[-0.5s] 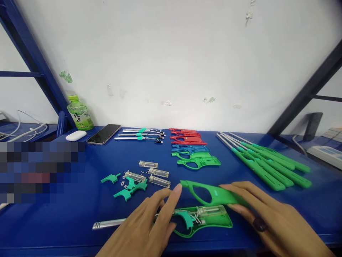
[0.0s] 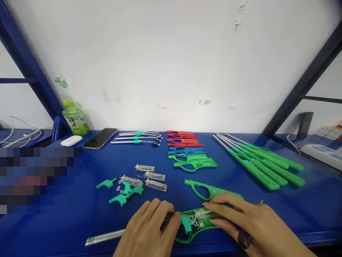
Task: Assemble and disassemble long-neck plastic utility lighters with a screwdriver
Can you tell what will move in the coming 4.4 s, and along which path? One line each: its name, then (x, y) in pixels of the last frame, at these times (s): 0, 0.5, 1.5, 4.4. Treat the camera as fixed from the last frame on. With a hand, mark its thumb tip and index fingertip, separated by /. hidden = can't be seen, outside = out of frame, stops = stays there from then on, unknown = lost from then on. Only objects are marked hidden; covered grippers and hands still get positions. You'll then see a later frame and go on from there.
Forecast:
green lighter casing base half: (199, 225) (196, 225) (197, 216) (199, 218)
teal lighter trigger: (185, 223) (176, 218) hidden (161, 199)
clear fuel tank: (205, 213) (206, 212) (220, 200) (183, 182)
metal lighter neck with wires: (118, 234) (102, 240) (117, 236) (127, 199)
left hand: (163, 218)/(179, 218) (153, 223)/(167, 213) (161, 214)/(179, 212) (150, 190)/(156, 193)
right hand: (218, 219)/(204, 209) (212, 211)/(202, 210) (229, 206)/(219, 201) (221, 220)/(204, 210)

